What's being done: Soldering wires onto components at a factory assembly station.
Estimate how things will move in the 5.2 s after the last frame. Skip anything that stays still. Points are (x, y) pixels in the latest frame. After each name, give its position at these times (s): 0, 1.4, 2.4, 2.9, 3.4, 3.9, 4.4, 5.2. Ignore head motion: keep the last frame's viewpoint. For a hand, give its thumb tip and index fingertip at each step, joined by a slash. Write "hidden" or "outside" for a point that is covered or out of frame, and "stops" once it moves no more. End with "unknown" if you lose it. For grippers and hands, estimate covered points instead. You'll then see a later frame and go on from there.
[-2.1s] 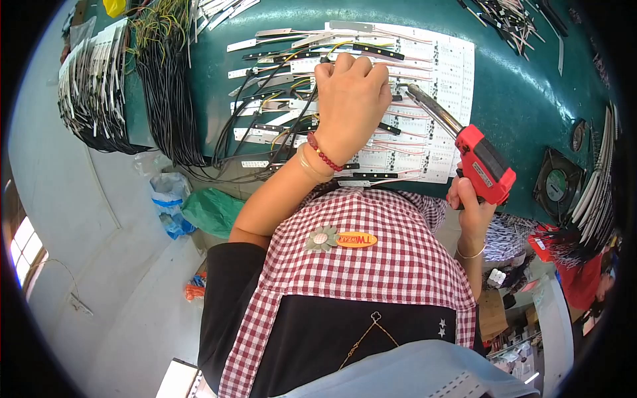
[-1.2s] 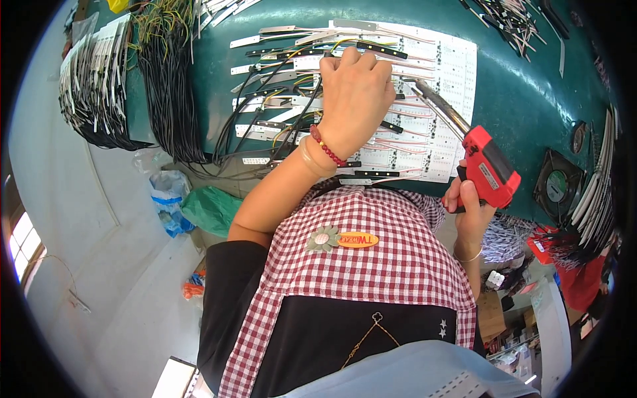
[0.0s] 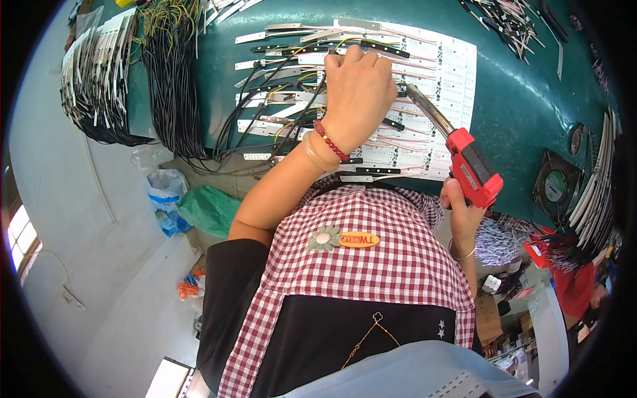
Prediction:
red soldering gun: (471, 163) (503, 169) (538, 184) (543, 184) (547, 184) (535, 186) (524, 154) (495, 144)
thin yellow wire: hidden hidden hidden hidden hidden hidden (473, 138) (445, 142)
left hand: (387, 82)/(383, 79) (167, 16)/(178, 19) unknown
right hand: (449, 180)/(452, 165) (483, 185)/(478, 182) (522, 186)/(519, 166) unknown

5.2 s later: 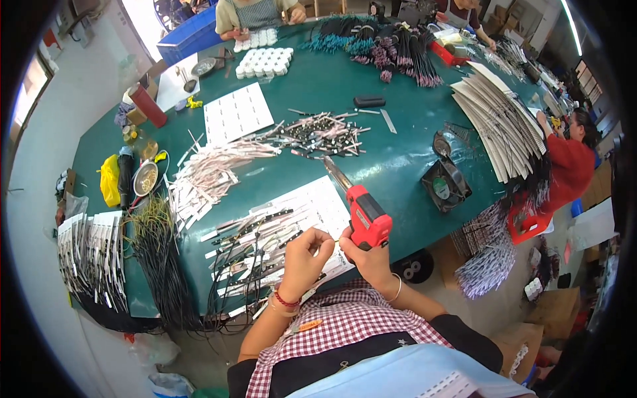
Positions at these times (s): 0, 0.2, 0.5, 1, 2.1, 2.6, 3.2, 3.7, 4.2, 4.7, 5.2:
red soldering gun: (366, 214) (359, 221) (375, 223) (390, 247) (392, 249) (382, 234) (352, 235) (388, 225) (390, 250) (388, 257) (391, 259)
thin yellow wire: (335, 242) (332, 253) (307, 249) (294, 235) (296, 238) hidden hidden hidden hidden hidden hidden
left hand: (330, 243)/(327, 243) (329, 253)/(326, 254) (314, 247)/(311, 248) (294, 246)/(292, 249) (295, 246)/(293, 248) (296, 252)/(294, 248) (302, 253)/(301, 249) (311, 253)/(309, 252) (297, 251)/(295, 253) stops
right hand: (341, 245)/(342, 238) (340, 247)/(342, 245) (353, 246)/(355, 236) (380, 267)/(376, 255) (382, 270)/(378, 259) (373, 253)/(367, 243) (339, 255)/(333, 242) (373, 245)/(367, 229) (383, 268)/(377, 259) (380, 277)/(377, 268) (380, 280)/(377, 270)

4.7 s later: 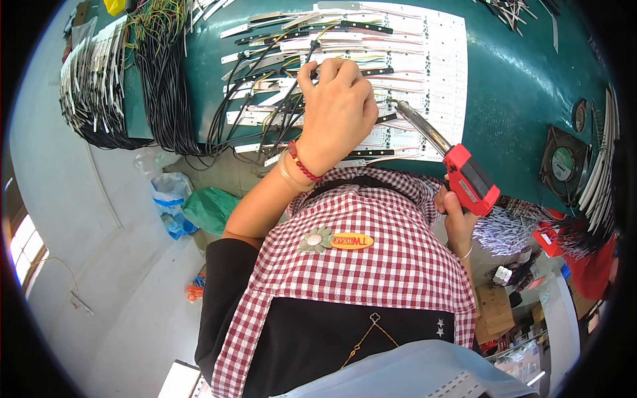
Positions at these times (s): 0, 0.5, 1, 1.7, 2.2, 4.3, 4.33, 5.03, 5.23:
red soldering gun: (468, 177) (468, 182) (472, 179) (464, 176) (463, 180) (519, 183) (522, 186) (523, 197) (525, 199)
thin yellow wire: hidden hidden hidden hidden hidden hidden hidden (124, 66) (111, 39)
left hand: (368, 98)/(363, 97) (368, 97)/(364, 97) (361, 96)/(361, 96) (371, 93)/(367, 96) (371, 92)/(367, 95) (167, 63)/(166, 61) (159, 59)/(153, 59) (143, 58)/(140, 58) (115, 45)/(133, 40)
right hand: (445, 193)/(447, 175) (442, 196)/(445, 178) (447, 194)/(449, 174) (441, 191)/(444, 175) (439, 194)/(443, 178) (492, 186)/(500, 164) (495, 188)/(503, 166) (498, 196)/(506, 176) (501, 198)/(510, 178)

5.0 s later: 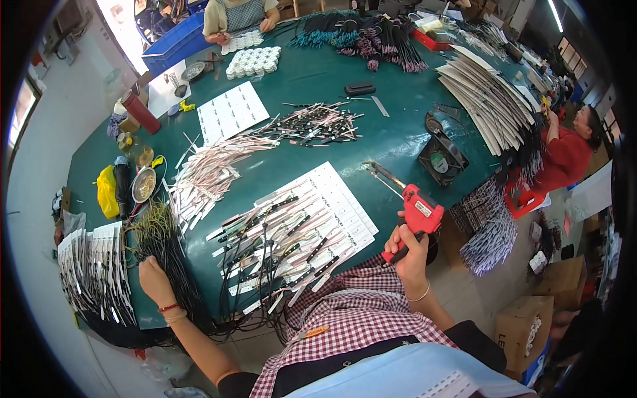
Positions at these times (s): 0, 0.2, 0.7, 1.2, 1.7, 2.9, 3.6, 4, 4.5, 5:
red soldering gun: (420, 209) (424, 208) (406, 204) (409, 216) (408, 217) (392, 222) (403, 222) (420, 211) (426, 215) (425, 216)
thin yellow wire: (138, 259) (135, 230) (240, 246) (376, 248) (371, 247) (363, 252) hidden hidden hidden hidden
left hand: (152, 256)/(149, 256) (139, 236)/(151, 237) (347, 264)/(351, 267) (371, 250)/(369, 254) (370, 253)/(367, 255) (364, 257)/(358, 257) (344, 249)/(346, 243) (190, 322)/(190, 291) (208, 334)/(201, 301) (219, 355)/(205, 325)
right hand: (404, 225)/(402, 213) (408, 224)/(406, 211) (390, 227)/(389, 209) (384, 241)/(389, 225) (382, 243)/(389, 221) (368, 251)/(370, 245) (375, 250)/(381, 231) (388, 239)/(398, 216) (394, 240)/(404, 218) (393, 243)/(402, 220)

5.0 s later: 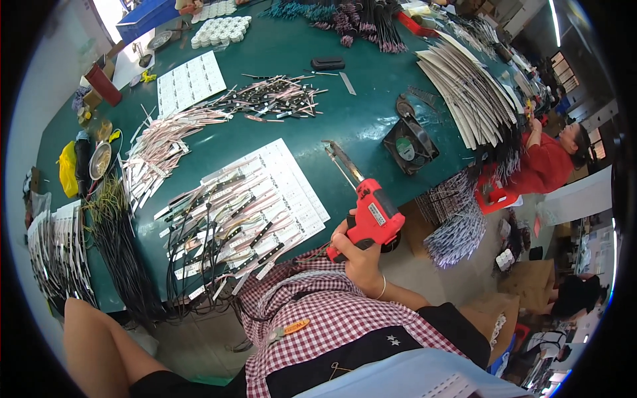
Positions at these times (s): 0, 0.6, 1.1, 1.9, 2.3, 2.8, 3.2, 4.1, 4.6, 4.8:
red soldering gun: (376, 211) (367, 209) (361, 207) (345, 211) (369, 217) (371, 239) stops
left hand: (138, 357)/(121, 328) outside (313, 249)/(311, 247) (297, 240)/(296, 242) (265, 244)/(264, 243) stops
right hand: (337, 237)/(349, 212) (331, 235)/(345, 210) (326, 236)/(338, 211) (315, 237)/(321, 217) (351, 235)/(351, 216) (362, 265)/(359, 253) (362, 263)/(357, 251) (364, 262)/(360, 247) (364, 261)/(359, 246) unknown

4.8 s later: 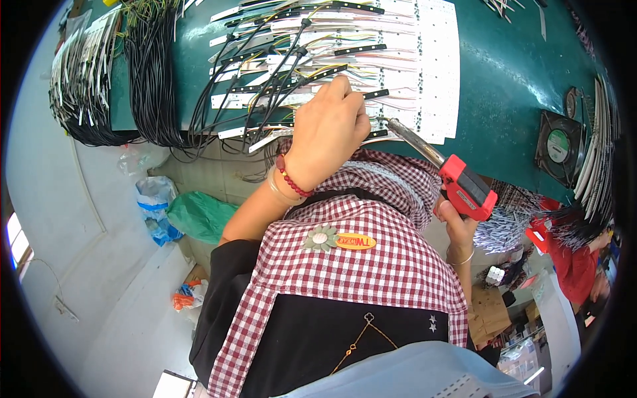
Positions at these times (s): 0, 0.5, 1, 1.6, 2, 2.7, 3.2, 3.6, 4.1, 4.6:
red soldering gun: (466, 186) (464, 186) (480, 185) (460, 171) (458, 180) (462, 184) (461, 184) (467, 184) (506, 173) (492, 144)
left hand: (357, 115)/(353, 115) (359, 116)/(353, 116) (364, 116)/(360, 112) (356, 123)/(353, 116) (347, 113)/(342, 110) (361, 110)/(355, 111) (364, 108)/(358, 109) (364, 107)/(359, 109) (335, 145)/(330, 133) (290, 148)/(285, 146)

